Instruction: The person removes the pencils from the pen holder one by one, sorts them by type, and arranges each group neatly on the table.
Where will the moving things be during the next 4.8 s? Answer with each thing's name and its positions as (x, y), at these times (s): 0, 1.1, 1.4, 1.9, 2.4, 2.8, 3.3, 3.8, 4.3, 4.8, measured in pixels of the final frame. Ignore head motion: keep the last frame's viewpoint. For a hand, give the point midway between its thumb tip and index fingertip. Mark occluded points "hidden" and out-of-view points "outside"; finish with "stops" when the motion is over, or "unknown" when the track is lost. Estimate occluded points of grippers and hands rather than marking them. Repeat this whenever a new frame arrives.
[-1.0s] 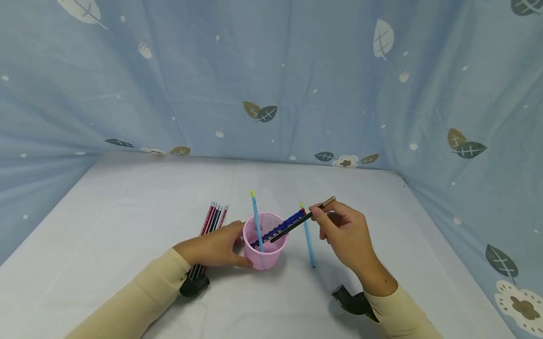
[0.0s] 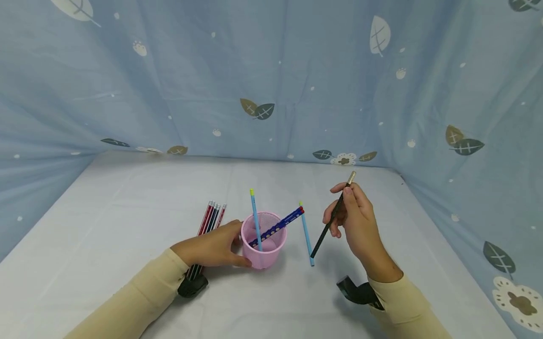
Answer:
black pencil with gold end: (333, 215) (316, 230) (315, 230) (313, 229) (312, 229) (313, 230) (314, 234) stops
right hand: (337, 192) (313, 213) (312, 215) (310, 215) (308, 217) (308, 219) (306, 223) (306, 225) (305, 224) (301, 218)

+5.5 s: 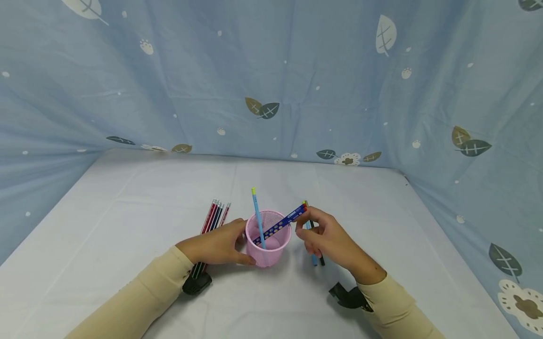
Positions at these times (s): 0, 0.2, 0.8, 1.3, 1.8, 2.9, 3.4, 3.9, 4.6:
dark blue patterned pencil: (282, 226) (282, 226) (284, 227) (285, 231) (286, 229) (294, 222) (300, 219) (301, 219) (306, 217)
right hand: (294, 229) (293, 227) (291, 226) (285, 233) (287, 230) (298, 218) (303, 212) (305, 212) (309, 208)

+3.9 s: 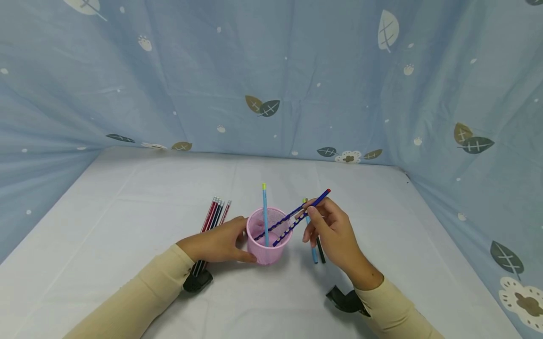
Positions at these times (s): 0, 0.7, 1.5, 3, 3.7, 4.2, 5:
dark blue patterned pencil: (301, 218) (306, 216) (315, 211) (320, 223) (322, 225) (321, 228) (322, 230)
right hand: (305, 210) (309, 207) (322, 196) (314, 203) (317, 212) (315, 216) (314, 219)

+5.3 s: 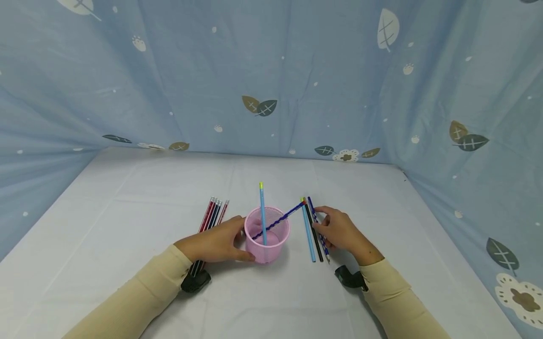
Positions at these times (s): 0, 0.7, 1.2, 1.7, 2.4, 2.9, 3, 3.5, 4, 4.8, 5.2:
right hand: (312, 219) (311, 217) (304, 215) (299, 220) (295, 225) (295, 220) (295, 220) (294, 221) (293, 223) (288, 221) (286, 222)

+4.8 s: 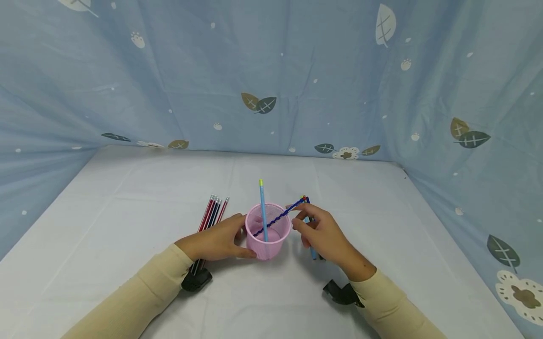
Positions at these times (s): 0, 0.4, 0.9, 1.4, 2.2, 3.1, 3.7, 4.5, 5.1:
dark blue patterned pencil: (280, 217) (283, 222) (300, 210) (334, 207) (329, 214) (325, 225) (321, 226) stops
right hand: (288, 219) (286, 220) (307, 205) (342, 192) (328, 192) (321, 209) (314, 214) (310, 212) (271, 204)

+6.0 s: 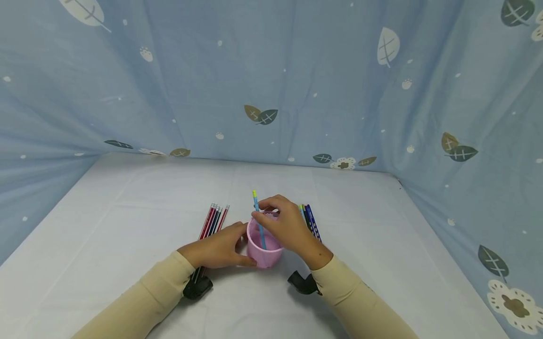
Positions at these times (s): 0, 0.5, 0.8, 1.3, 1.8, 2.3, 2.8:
light blue pencil with yellow eraser: (260, 219) (259, 220) (261, 219) (280, 209) (322, 215) (330, 216) (329, 222)
right hand: (252, 213) (253, 215) (255, 213) (280, 200) (327, 197) (331, 196) (326, 208)

